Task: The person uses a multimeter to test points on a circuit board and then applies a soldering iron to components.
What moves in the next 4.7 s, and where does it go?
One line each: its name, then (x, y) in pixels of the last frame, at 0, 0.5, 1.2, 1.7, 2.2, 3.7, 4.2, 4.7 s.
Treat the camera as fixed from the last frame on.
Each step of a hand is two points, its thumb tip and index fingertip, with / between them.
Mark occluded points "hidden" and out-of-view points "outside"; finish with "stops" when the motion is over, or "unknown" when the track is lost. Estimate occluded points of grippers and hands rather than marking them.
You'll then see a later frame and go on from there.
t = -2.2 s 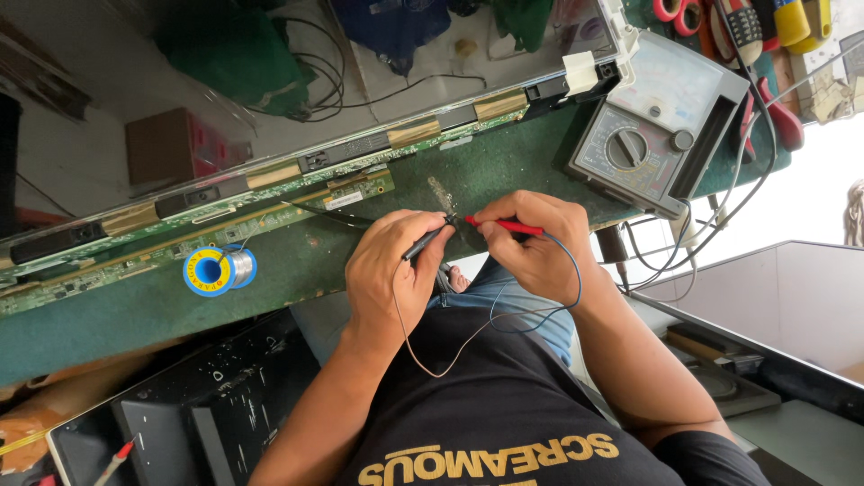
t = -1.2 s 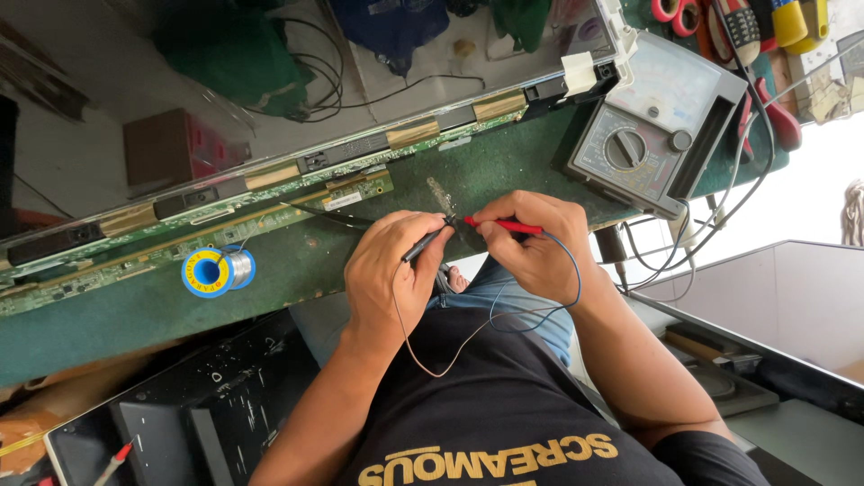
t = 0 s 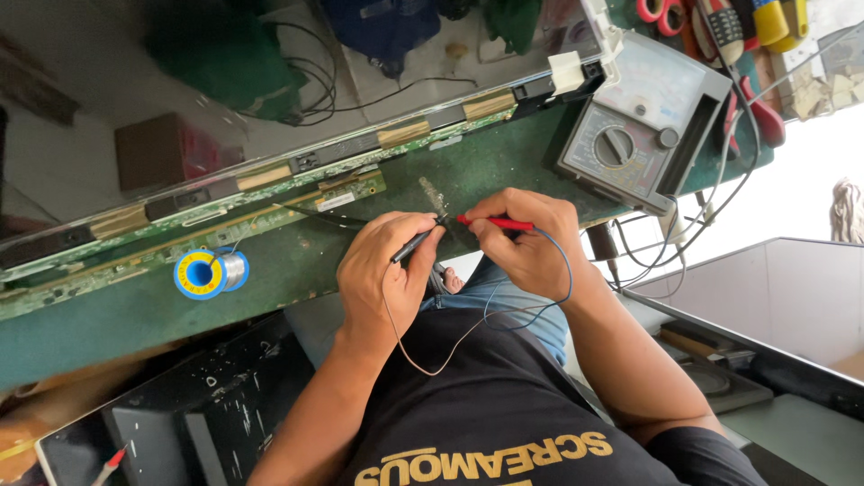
red multimeter probe: (499, 223) (499, 223) (502, 224) (503, 226) (518, 234) (455, 262) stops
black multimeter probe: (412, 244) (418, 251) (422, 254) (426, 254) (411, 256) (381, 241) stops
gray analog multimeter: (643, 123) (643, 123) (643, 123) (643, 123) (643, 123) (619, 152) (597, 163) (626, 137)
left hand: (442, 231)/(433, 232) (448, 239)/(439, 240) (452, 237)/(446, 238) (450, 244)/(448, 240) (438, 245)/(437, 238) (433, 247)/(409, 236) (445, 249)/(420, 238) (437, 249)/(413, 239)
right hand: (472, 227)/(470, 223) (474, 225)/(469, 226) (475, 230)/(472, 225) (495, 237)/(477, 231) (498, 237)/(486, 237) (685, 182)/(686, 153) (653, 201)/(661, 175) (679, 178)/(692, 149)

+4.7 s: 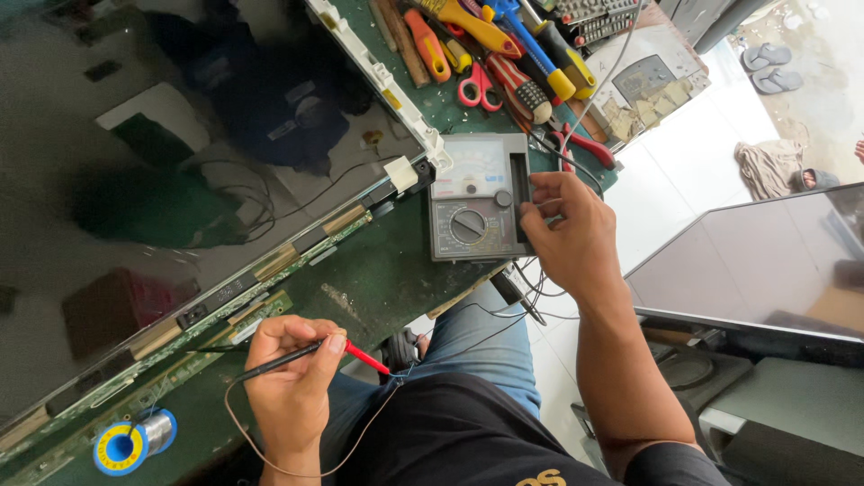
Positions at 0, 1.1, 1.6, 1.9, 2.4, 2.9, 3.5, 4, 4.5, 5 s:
red multimeter probe: (362, 355) (366, 359) (412, 315) (402, 305) (394, 310) stops
black multimeter probe: (282, 360) (281, 361) (277, 367) (307, 351) (315, 358) stops
left hand: (338, 346)/(312, 343) (336, 349)/(311, 350) (336, 341)/(308, 340) (337, 334)/(324, 322) (339, 340)/(338, 336) stops
right hand: (530, 219)/(532, 192) (493, 235)/(502, 230) (405, 324)/(386, 310) (378, 317)/(376, 304) (374, 319)/(368, 317) stops

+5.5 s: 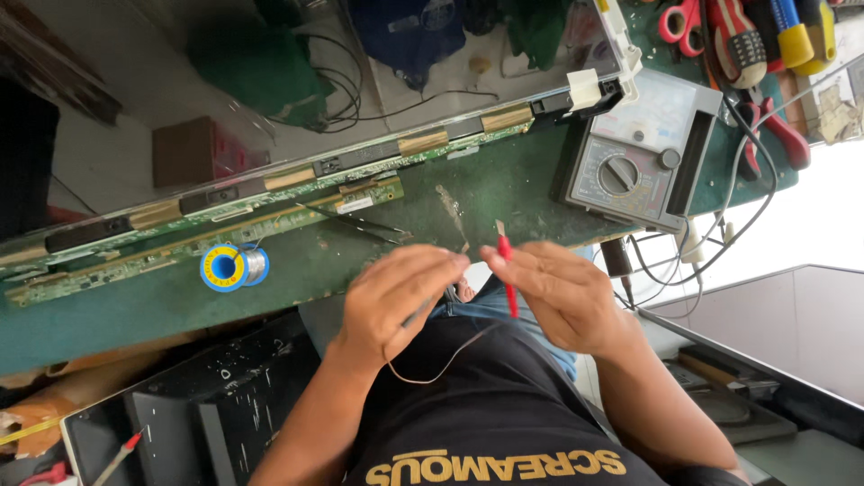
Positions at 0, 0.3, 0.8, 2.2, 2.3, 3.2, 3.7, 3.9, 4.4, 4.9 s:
red multimeter probe: (508, 270) (533, 260) (531, 300) hidden hidden (592, 282) (579, 277) stops
black multimeter probe: (421, 308) (466, 281) (487, 286) (547, 311) (553, 311) (561, 306) (548, 300) (545, 300) (540, 299) hidden
left hand: (447, 287)/(468, 276) (467, 311)/(488, 293) (474, 316)/(506, 286) (445, 211)/(442, 208) (448, 211)/(440, 209) (498, 290)/(505, 286) stops
right hand: (511, 282)/(482, 270) (528, 289)/(545, 265) (498, 329)/(509, 302) (518, 321)/(527, 281) (524, 323)/(532, 282) (539, 316)/(548, 276) (547, 306)/(540, 284) (546, 306)/(534, 287) (546, 305)/(532, 289) (550, 310)/(533, 295)

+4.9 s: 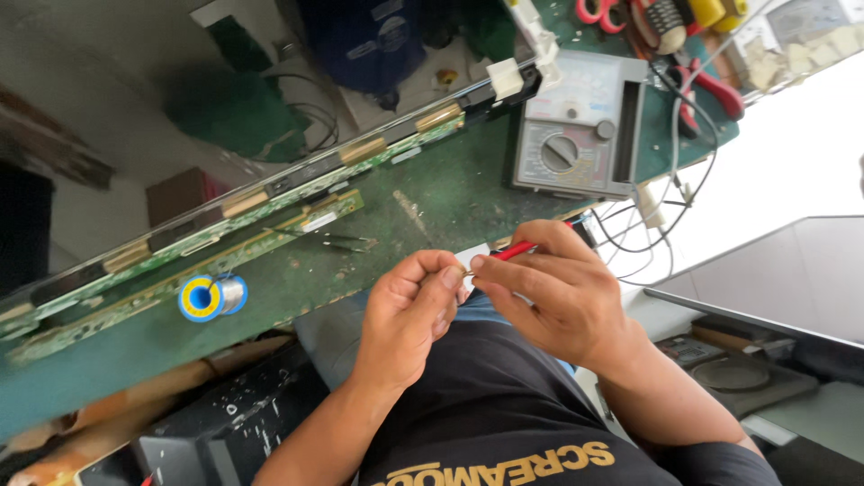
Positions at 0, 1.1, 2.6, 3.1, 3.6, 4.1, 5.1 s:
red multimeter probe: (513, 251) (518, 252) (523, 253) (523, 255) (524, 257) (546, 235) (551, 228)
black multimeter probe: hidden (485, 279) (489, 280) (491, 282) (491, 283) (520, 260) (528, 251)
left hand: (454, 278)/(463, 273) (461, 278)/(466, 276) (464, 280)/(471, 277) (466, 280)/(471, 278) (467, 282)/(473, 282) (405, 240)/(395, 241) (419, 223)/(411, 233)
right hand: (493, 285)/(476, 273) (495, 286)/(480, 271) (500, 287)/(485, 270) (503, 287)/(487, 273) (504, 289)/(489, 278) (510, 265)/(504, 243) (517, 255)/(512, 233)

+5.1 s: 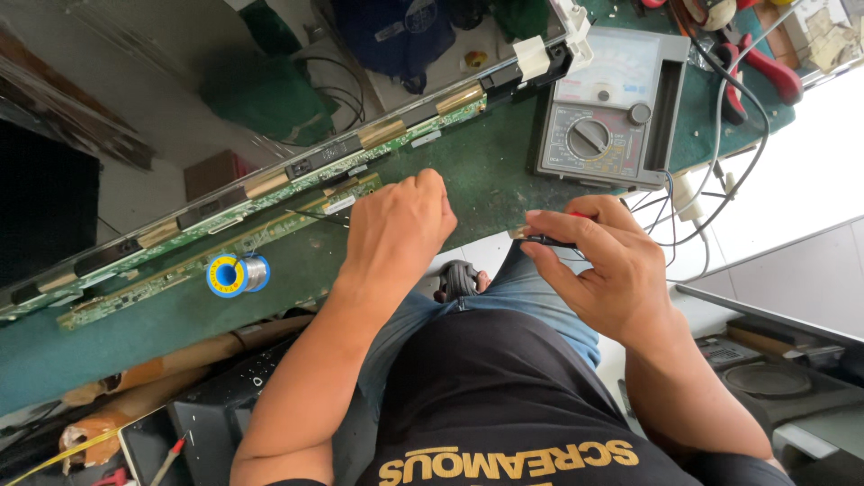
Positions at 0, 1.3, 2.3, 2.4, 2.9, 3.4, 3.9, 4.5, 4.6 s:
red multimeter probe: (574, 216) (539, 235) (542, 234) (541, 234) (517, 221) (510, 218) (520, 245) (544, 234) (541, 236)
black multimeter probe: (548, 240) (507, 261) (506, 262) (506, 262) (526, 242) (532, 238) (534, 264) (523, 264) (519, 264)
left hand: (438, 208)/(429, 218) (478, 262)/(486, 254) (481, 262)/(484, 253) (482, 260)/(485, 253) (484, 262)/(484, 255) (495, 269)/(502, 263) (491, 292)/(492, 282) (482, 263)/(490, 261) (478, 261)/(485, 255)
right hand: (536, 244)/(532, 221) (512, 266)/(501, 250) (512, 271)/(499, 252) (512, 269)/(497, 253) (503, 272)/(510, 213) (504, 276)/(510, 210) (507, 287)/(514, 235) (516, 269)/(506, 242) (511, 268)/(501, 243)

